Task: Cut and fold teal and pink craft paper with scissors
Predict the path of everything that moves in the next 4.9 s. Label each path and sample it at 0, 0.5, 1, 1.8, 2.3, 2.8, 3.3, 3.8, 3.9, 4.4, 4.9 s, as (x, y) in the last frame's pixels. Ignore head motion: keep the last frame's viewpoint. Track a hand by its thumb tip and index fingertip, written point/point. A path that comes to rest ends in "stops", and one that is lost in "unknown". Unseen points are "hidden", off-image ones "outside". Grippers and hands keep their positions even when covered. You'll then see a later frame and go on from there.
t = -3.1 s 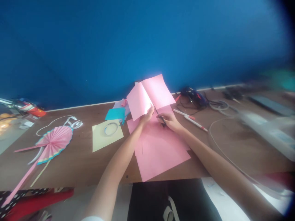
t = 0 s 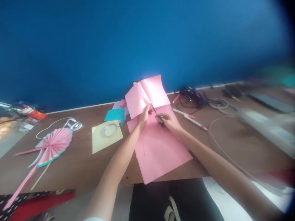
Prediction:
creased pink paper sheet: (147, 96) (147, 96) (147, 96) (147, 96) (151, 97) (149, 99) (151, 99) stops
left hand: (148, 105)/(152, 110) (148, 105)/(151, 111) (147, 106)/(151, 110) (148, 105)/(151, 110) (151, 107)/(152, 114) (153, 107)/(154, 116) stops

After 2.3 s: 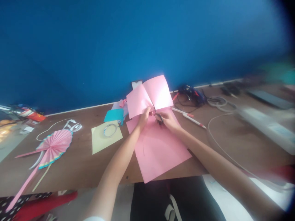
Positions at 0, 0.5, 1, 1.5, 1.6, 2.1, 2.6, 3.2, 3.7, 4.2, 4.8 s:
creased pink paper sheet: (149, 97) (148, 99) (150, 99) (150, 99) (150, 98) (151, 98) (152, 98) (155, 98) (158, 99) (150, 109) (148, 117)
black-handled scissors: (158, 116) (159, 115) (160, 115) (159, 115) (159, 114) (160, 114) (160, 114) (162, 113) (165, 114) (166, 117) (167, 119)
left hand: (149, 107)/(151, 113) (152, 107)/(153, 115) (151, 107)/(153, 115) (152, 107)/(153, 116) (152, 107)/(153, 115) (151, 107)/(153, 115) (152, 108)/(153, 116) (157, 109)/(156, 117) (158, 127)/(155, 129) (141, 98)/(139, 95) (137, 105)/(137, 109)
right hand: (156, 116)/(153, 116) (159, 114)/(155, 115) (159, 115)/(155, 115) (158, 115)/(155, 116) (158, 115)/(156, 115) (159, 115)/(156, 115) (159, 115)/(156, 116) (160, 113)/(161, 111) (162, 112)/(163, 112) (165, 119)/(165, 118) (167, 122)/(165, 123)

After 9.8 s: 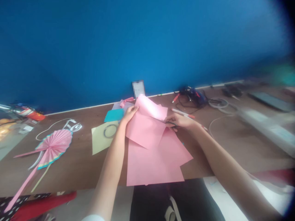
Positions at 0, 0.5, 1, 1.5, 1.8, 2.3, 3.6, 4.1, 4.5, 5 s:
left hand: (138, 107)/(140, 107) (138, 107)/(140, 107) (139, 107)/(140, 108) (139, 108)/(141, 110) (139, 108)/(141, 110) (139, 108)/(141, 107) (141, 108)/(143, 107) (142, 109)/(144, 107) (142, 109)/(144, 107) (145, 108)/(147, 106)
right hand: (166, 126)/(165, 126) (166, 125)/(165, 126) (166, 125)/(166, 126) (168, 126)/(166, 126) (168, 126)/(166, 126) (167, 126)/(167, 127) (163, 127)/(159, 126) (164, 129)/(162, 129) stops

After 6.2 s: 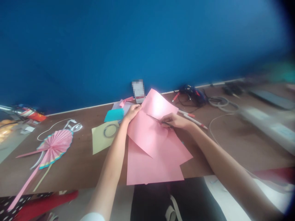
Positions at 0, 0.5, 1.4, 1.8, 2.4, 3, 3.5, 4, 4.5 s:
left hand: (142, 106)/(143, 110) (146, 105)/(146, 109) (147, 105)/(146, 109) (147, 106)/(147, 109) (146, 105)/(147, 108) (149, 105)/(149, 109) stops

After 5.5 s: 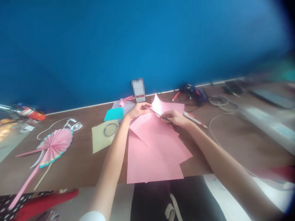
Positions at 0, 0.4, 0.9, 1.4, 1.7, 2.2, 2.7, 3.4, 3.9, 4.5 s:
creased pink paper sheet: (154, 120) (155, 120) (155, 120) (150, 120) (146, 123) (147, 124) (152, 122) (150, 121) (149, 123) (149, 123)
black-handled scissors: (162, 117) (162, 117) (162, 117) (164, 112) (172, 106) (165, 109) (162, 109) (162, 114) (157, 115) (155, 117)
left hand: (150, 111)/(152, 106) (151, 112)/(153, 107) (151, 112)/(153, 106) (144, 113)/(146, 108) (139, 114)/(143, 108) (142, 114)/(143, 113) (144, 110)/(145, 110) (143, 107)/(143, 109) (144, 111)/(143, 111) (144, 113)/(142, 111)
right hand: (162, 120)/(161, 119) (162, 120)/(160, 120) (162, 120)/(160, 120) (164, 115)/(163, 114) (170, 108)/(170, 107) (165, 113)/(164, 110) (163, 115)/(163, 110) (163, 116)/(160, 113) (160, 119)/(157, 115) (158, 120)/(154, 118)

